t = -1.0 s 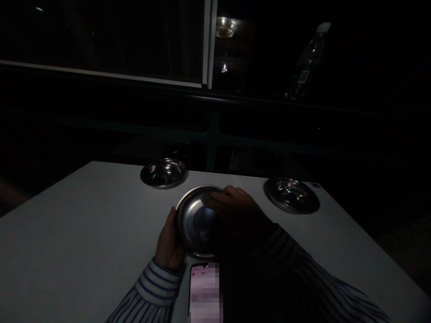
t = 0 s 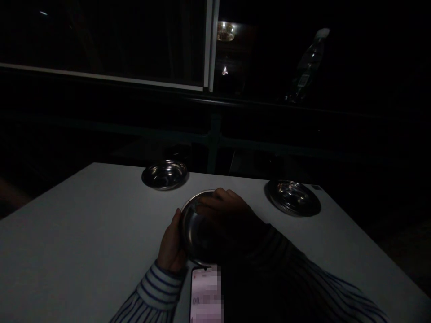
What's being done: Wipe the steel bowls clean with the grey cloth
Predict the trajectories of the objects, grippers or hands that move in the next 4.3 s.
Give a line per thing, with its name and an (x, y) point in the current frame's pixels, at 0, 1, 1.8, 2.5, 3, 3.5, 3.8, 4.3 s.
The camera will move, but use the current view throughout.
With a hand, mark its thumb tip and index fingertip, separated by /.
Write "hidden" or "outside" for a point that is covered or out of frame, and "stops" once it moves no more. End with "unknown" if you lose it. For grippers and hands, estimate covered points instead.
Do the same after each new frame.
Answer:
shiny steel bowl: (207, 227) (202, 219) (199, 217) (199, 216) (201, 214) (205, 218) (204, 219) (207, 219)
grey cloth: (205, 206) (220, 205) (218, 217) (213, 228) (215, 228) (216, 228) (218, 227) hidden
left hand: (188, 211)/(197, 209) (178, 211)/(188, 204) (174, 212)/(183, 202) (173, 212)/(182, 202) (171, 211)/(182, 203) (176, 211)/(186, 205) (176, 213)/(187, 206) (179, 213)/(191, 207)
right hand: (210, 214)/(201, 209) (222, 215)/(212, 205) (216, 235)/(207, 221) (208, 250)/(205, 234) (219, 253)/(216, 237) unknown

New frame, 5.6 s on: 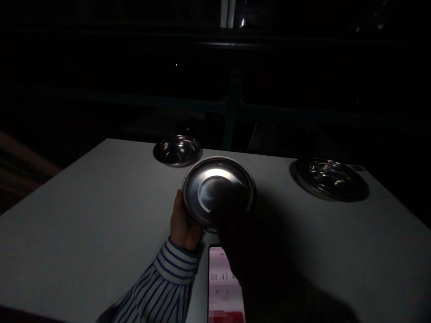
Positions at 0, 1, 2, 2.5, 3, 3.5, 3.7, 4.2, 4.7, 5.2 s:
shiny steel bowl: (220, 194) (207, 188) (215, 191) (214, 194) (213, 193) (215, 193) (217, 193) (211, 195) (217, 194) (217, 193)
left hand: (187, 189)/(196, 182) (173, 185)/(184, 176) (182, 187)/(194, 179) (184, 187)/(195, 179) (181, 186)/(193, 178) (181, 186)/(193, 176) (182, 187)/(193, 178) (181, 187)/(194, 178) (185, 187)/(198, 178) (185, 188)/(196, 179)
right hand: (216, 246)/(212, 227) (217, 231)/(214, 212) (228, 221)/(220, 201) (229, 222)/(222, 207) unknown

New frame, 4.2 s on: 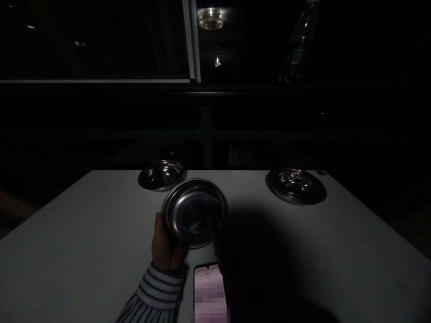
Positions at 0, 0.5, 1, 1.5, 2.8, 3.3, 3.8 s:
shiny steel bowl: (195, 214) (200, 213) (200, 211) (201, 212) (202, 218) stops
grey cloth: hidden hidden hidden hidden (201, 232) (228, 202) (218, 210)
left hand: (165, 211)/(177, 200) (169, 210)/(181, 200) (169, 211)/(180, 201) (170, 210)/(181, 201) (174, 211)/(189, 205) (176, 211)/(185, 204) (178, 212)/(190, 205)
right hand: (219, 226)/(212, 213) (208, 250)/(208, 232) unknown

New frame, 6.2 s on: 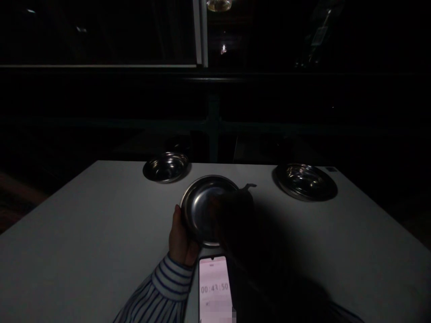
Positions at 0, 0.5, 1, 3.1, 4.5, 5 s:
grey cloth: (234, 199) (233, 199) (234, 210) (196, 227) (223, 205) (212, 210)
right hand: (202, 234)/(199, 217) (202, 232)/(200, 215) (227, 227)/(218, 213) (193, 233)/(184, 216) (203, 232)/(200, 209) (198, 235)/(192, 211)

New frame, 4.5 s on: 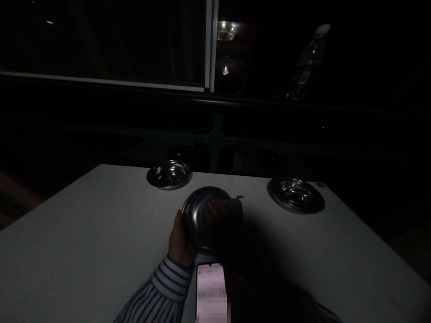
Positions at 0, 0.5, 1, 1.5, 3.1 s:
grey cloth: (224, 211) (214, 215) (212, 203) (217, 189) (227, 190)
left hand: (188, 211)/(200, 206) (190, 211)/(202, 206) (187, 207)/(202, 208) (180, 202)/(201, 208) (183, 203)/(204, 209)
right hand: (204, 236)/(202, 214) (199, 238)/(195, 215) (197, 224)/(191, 209) (198, 214)/(196, 198) (226, 188)/(218, 179)

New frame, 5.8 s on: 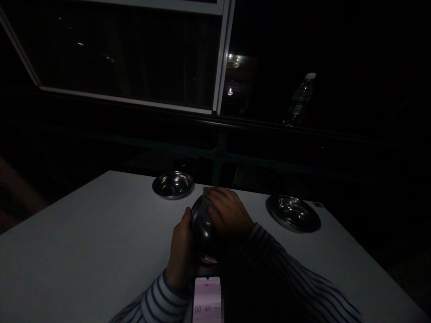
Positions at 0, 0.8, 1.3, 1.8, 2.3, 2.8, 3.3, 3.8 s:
shiny steel bowl: (210, 229) (212, 224) (213, 221) (214, 225) (212, 226) (210, 228) (217, 228) (214, 229)
grey cloth: (211, 198) (236, 202) (237, 215) (234, 218) (231, 217) (232, 221) (223, 223) (231, 217)
right hand: (210, 208)/(204, 196) (240, 207)/(233, 190) (223, 236)/(225, 221) (217, 239)/(214, 223) (216, 239)/(213, 221) (217, 237)/(215, 218) (207, 244)/(204, 223) (215, 236)/(216, 217)

